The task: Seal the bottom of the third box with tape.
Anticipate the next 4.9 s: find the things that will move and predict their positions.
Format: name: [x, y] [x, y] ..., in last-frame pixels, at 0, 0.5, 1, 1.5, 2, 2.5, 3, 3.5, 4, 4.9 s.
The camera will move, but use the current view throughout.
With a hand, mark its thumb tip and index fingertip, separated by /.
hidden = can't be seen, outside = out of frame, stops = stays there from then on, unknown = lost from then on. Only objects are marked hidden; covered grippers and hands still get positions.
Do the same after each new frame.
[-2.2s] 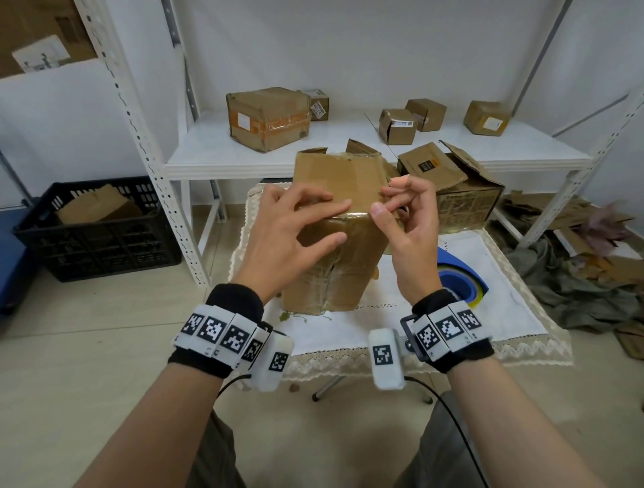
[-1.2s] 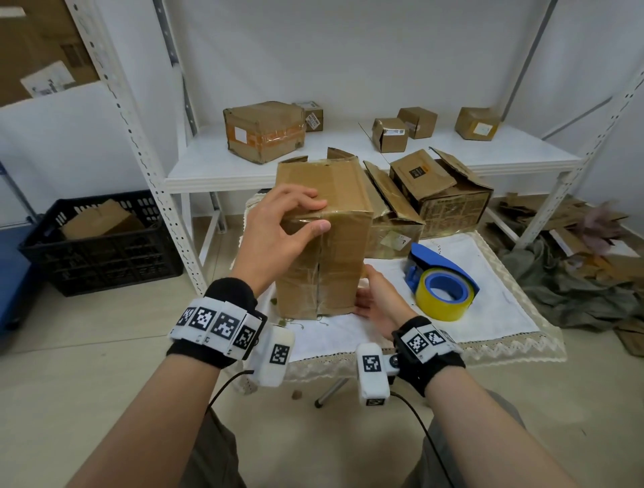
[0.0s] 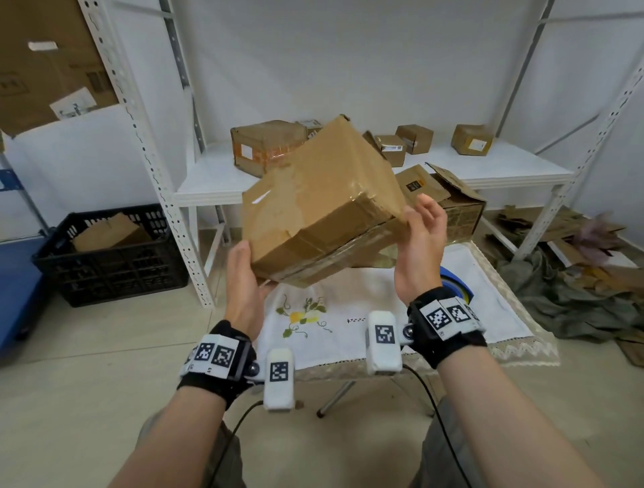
tall brown cardboard box: [324, 204] [333, 252] [327, 255] [320, 253] [329, 255] stops
blue tape dispenser with yellow roll: [456, 285] [456, 285] [456, 285] [433, 285] [436, 285] [464, 234] [441, 229] [444, 226] [453, 222] [492, 252]
strip of clear tape: hidden hidden hidden hidden hidden hidden hidden hidden [395, 186] [387, 173]
left hand: [245, 241]/[257, 240] [283, 290]/[298, 299] [297, 211]/[309, 205] [332, 236]/[323, 220] [349, 226]/[338, 215] [349, 180]/[356, 190] [403, 203]/[392, 221] [387, 212]/[384, 213] [391, 180]/[386, 188] [333, 120]/[327, 128]
right hand: [401, 211]/[411, 197] [369, 219]/[389, 188] [361, 222]/[372, 195] [429, 268]/[440, 247] [461, 294]/[463, 280] [468, 254]/[490, 254] [448, 239]/[467, 202] [445, 236]/[466, 197] [449, 252]/[470, 199] [473, 274]/[505, 231]

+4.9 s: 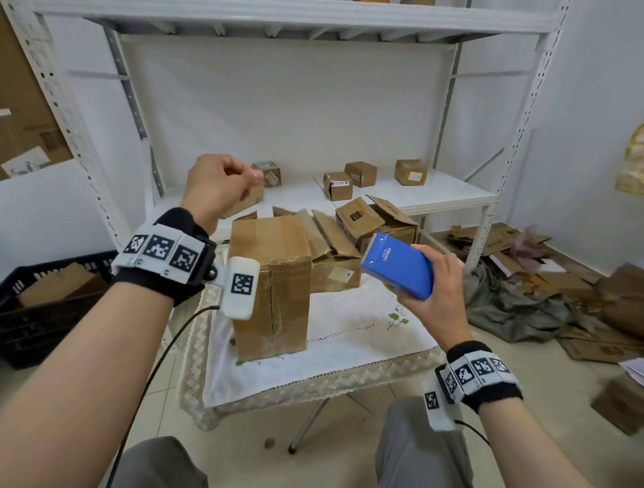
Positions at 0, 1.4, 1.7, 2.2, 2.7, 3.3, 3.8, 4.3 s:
blue tape dispenser with yellow roll: [397, 267] [383, 311] [384, 305] stops
strip of clear tape: [312, 209] [354, 241] [335, 236] [292, 235] [269, 265] [271, 264] [271, 263] [257, 264]
left hand: [261, 170]/[257, 177] [352, 208]/[338, 200] [326, 201]/[308, 197] [256, 208]/[242, 206] [223, 271]/[209, 264] [226, 271]/[214, 264] [256, 271]/[240, 251] [244, 275]/[230, 260]
right hand: [396, 287]/[415, 249] [383, 299]/[394, 301] [379, 264]/[371, 261] [331, 260]/[337, 239] [319, 262]/[331, 233] [315, 263]/[328, 239] [296, 263]/[316, 227] [281, 261]/[308, 212]

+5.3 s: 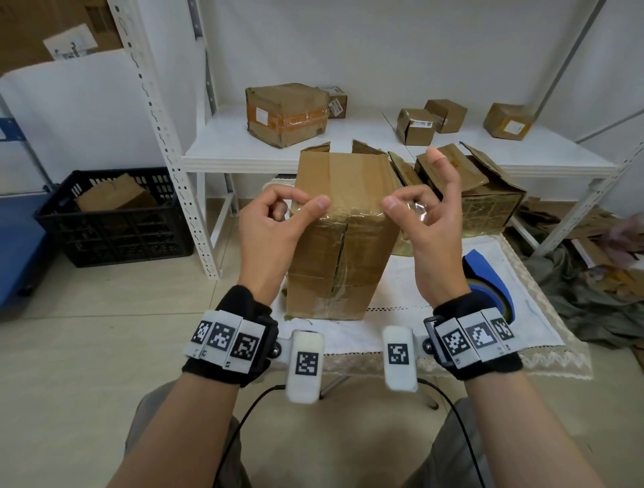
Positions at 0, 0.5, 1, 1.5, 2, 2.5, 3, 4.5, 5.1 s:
strip of clear tape: [349, 209] [348, 208] [346, 211] [345, 210] [350, 214] [350, 216] [365, 217] [403, 222] [399, 219]
left hand: [324, 196]/[308, 202] [309, 195]/[293, 184] [290, 206]/[300, 208] [291, 206]/[299, 207] [311, 216]/[311, 205] [303, 217]/[314, 207] [359, 218]/[356, 207] [400, 234]/[392, 223] [393, 228]/[382, 223]
right hand: [383, 200]/[426, 155] [398, 198]/[428, 161] [387, 198]/[415, 162] [384, 200]/[412, 167] [389, 204]/[415, 174] [387, 205]/[414, 179] [385, 203]/[415, 175] [415, 217]/[425, 194] [414, 212]/[432, 190]

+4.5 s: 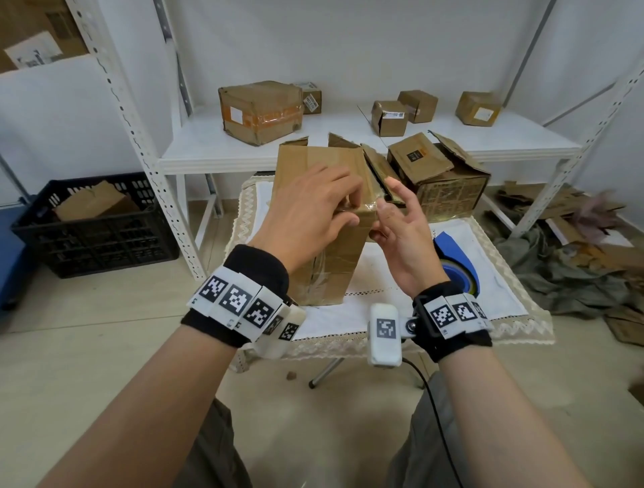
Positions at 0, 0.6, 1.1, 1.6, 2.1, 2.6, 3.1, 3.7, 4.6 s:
tall brown cardboard box: [322, 227] [320, 227] [311, 226] [310, 223] [315, 223] [313, 225] [331, 181] [324, 237] [326, 236]
strip of clear tape: [366, 207] [361, 205] [329, 203] [320, 206] [326, 207] [318, 213] hidden hidden hidden
left hand: [362, 218]/[354, 208] [356, 213]/[345, 209] [310, 206]/[311, 185] [302, 204]/[288, 211] [284, 184]/[297, 195] [275, 195]/[271, 160] [216, 173]/[253, 176] [254, 228]/[253, 189] [312, 234]/[290, 186]
right hand: [378, 202]/[388, 180] [375, 197]/[392, 176] [359, 207]/[381, 174] [358, 209]/[370, 180] [385, 198]/[371, 198] [349, 218]/[330, 241] [430, 191]/[409, 191] [397, 215]/[418, 182] [376, 202]/[416, 177]

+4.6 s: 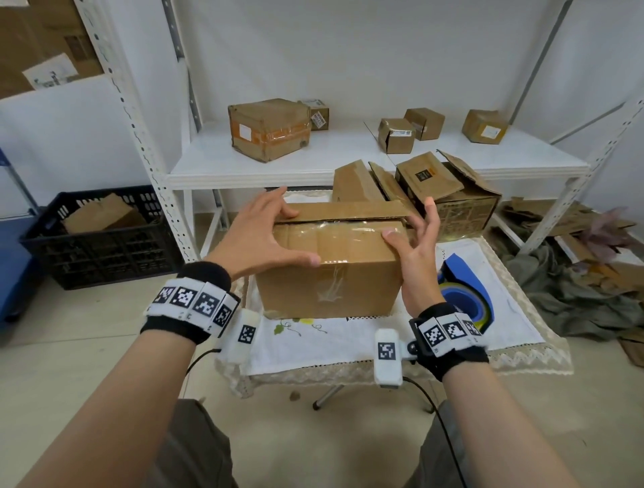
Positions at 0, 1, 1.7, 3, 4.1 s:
tall brown cardboard box: [335, 260] [310, 211] [284, 173] [303, 166] [307, 205]
left hand: [322, 259]/[299, 207] [273, 206]/[269, 132] [257, 164]/[217, 123] [274, 136]/[276, 167] [239, 289]/[220, 303]
right hand: [386, 226]/[427, 200] [410, 197]/[413, 192] [371, 201]/[380, 197] [331, 192]/[354, 166] [330, 282]/[334, 281]

